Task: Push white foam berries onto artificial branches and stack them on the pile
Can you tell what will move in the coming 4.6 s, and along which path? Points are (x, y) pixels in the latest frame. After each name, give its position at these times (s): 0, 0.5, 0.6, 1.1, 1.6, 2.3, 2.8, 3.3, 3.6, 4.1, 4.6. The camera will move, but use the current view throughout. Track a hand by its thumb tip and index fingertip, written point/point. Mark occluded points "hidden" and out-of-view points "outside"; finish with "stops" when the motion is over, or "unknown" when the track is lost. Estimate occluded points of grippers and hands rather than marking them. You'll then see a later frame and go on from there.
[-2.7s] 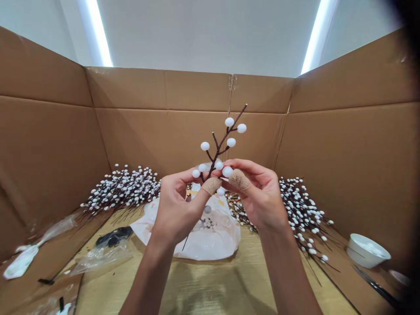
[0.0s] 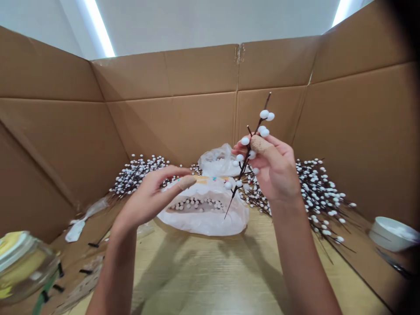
brown branch with white berries: (247, 157) (250, 155) (249, 159) (252, 163) (254, 159) (244, 158) (243, 160) (243, 162) (243, 163) stops
white foam berry: hidden hidden hidden hidden (221, 144) (225, 147) (226, 148) stops
left hand: (191, 182)/(194, 182) (191, 212)/(190, 207) (191, 211)/(189, 206) (201, 201)/(204, 196) (218, 144)/(214, 134) (220, 146)/(222, 141) (222, 148)/(223, 143) (226, 151)/(225, 147) (229, 150)/(227, 146) (230, 151)/(228, 147) (225, 150)/(225, 146)
right hand: (251, 137)/(249, 139) (251, 141)/(247, 143) (249, 147)/(245, 149) (248, 148)/(243, 155) (249, 143)/(244, 146) (240, 154)/(246, 166) (238, 155)/(238, 163) (236, 154)/(229, 158) stops

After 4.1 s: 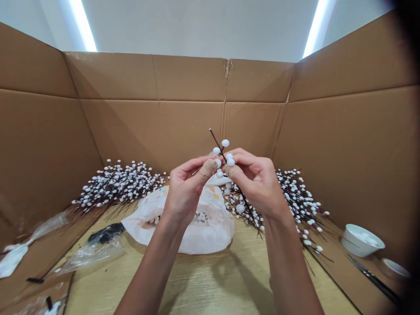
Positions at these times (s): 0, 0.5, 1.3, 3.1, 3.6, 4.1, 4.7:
brown branch with white berries: (232, 177) (233, 179) (189, 182) (125, 205) (120, 225) (156, 234) (170, 230)
left hand: (219, 163)/(217, 158) (214, 161)/(213, 157) (186, 154)/(191, 157) (127, 161)/(130, 162) (143, 171)/(144, 181) (194, 195)/(186, 213) (206, 193)/(200, 208)
right hand: (225, 166)/(214, 171) (223, 164)/(214, 170) (188, 180)/(186, 190) unknown

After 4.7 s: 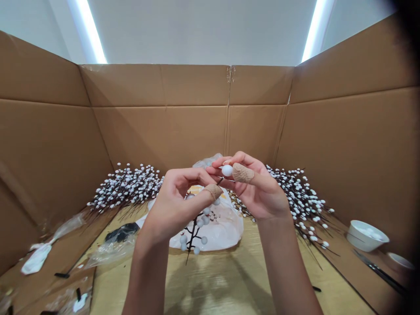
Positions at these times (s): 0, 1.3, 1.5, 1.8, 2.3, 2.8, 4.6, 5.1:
brown branch with white berries: (197, 218) (205, 214) (204, 212) (200, 211) (201, 208) (199, 203) (103, 203) hidden
white foam berry: (227, 171) (222, 173) (218, 172) (214, 173) (212, 174) (202, 162) hidden hidden
left hand: (224, 188)/(220, 199) (223, 187)/(220, 196) (220, 184)/(217, 193) (218, 185)/(217, 194) (219, 181)/(219, 190) (208, 173)/(210, 176) unknown
right hand: (231, 170)/(230, 167) (226, 172)/(221, 168) (221, 172)/(217, 167) (216, 175)/(215, 169) (214, 174)/(212, 170) (229, 168)/(215, 160) (84, 183)/(84, 185) (75, 200)/(78, 201)

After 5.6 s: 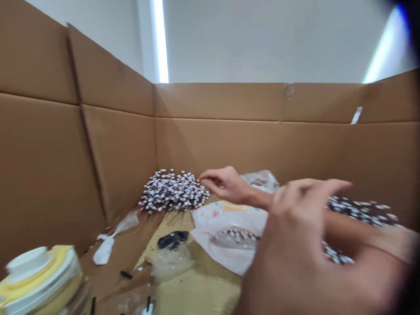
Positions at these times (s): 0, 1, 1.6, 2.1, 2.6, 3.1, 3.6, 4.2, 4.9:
brown branch with sparse white berries: hidden hidden hidden hidden (362, 184) (360, 197) (361, 196) (375, 198) (403, 199)
right hand: (204, 186)/(199, 187) (358, 207)/(354, 202) (337, 212)/(336, 209) unknown

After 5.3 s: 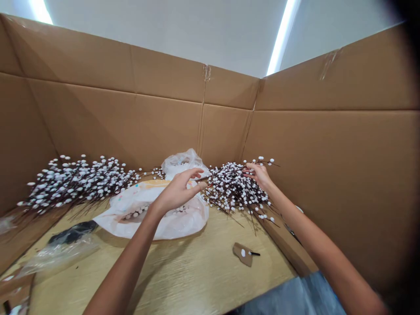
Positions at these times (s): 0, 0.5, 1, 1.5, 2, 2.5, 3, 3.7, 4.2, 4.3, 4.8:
brown branch with sparse white berries: (247, 168) (244, 172) (236, 171) (234, 156) (215, 154) (195, 180) (191, 197) stops
left hand: (208, 182)/(206, 172) (206, 180)/(205, 171) (202, 179)/(202, 169) (200, 178)/(199, 167) (200, 193)/(200, 197) (197, 222)/(193, 229) (194, 246)/(190, 252) stops
right hand: (247, 162)/(245, 163) (247, 164)/(244, 164) (239, 165)/(236, 165) (234, 151)/(233, 153) (212, 154)/(213, 158) (194, 177)/(197, 173) (166, 302)/(158, 299) (170, 285)/(166, 290) (168, 286)/(161, 291) stops

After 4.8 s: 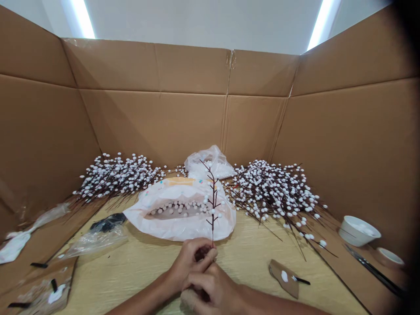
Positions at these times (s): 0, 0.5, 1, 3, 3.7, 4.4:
brown branch with sparse white berries: (214, 198) (214, 198) (214, 198) (218, 198) (222, 199) (199, 191)
small black glue applicator stick: (303, 281) (303, 281) (303, 281) (303, 281) (300, 272) (248, 198)
left hand: (218, 251)/(214, 261) (218, 250)/(215, 258) (217, 250)/(215, 259) (220, 252)/(217, 258) (222, 255)/(220, 258) (212, 243)/(212, 245)
right hand: (190, 297)/(186, 302) (191, 297)/(185, 304) (191, 298)/(183, 303) outside (307, 275)/(307, 278) (251, 198)/(248, 199)

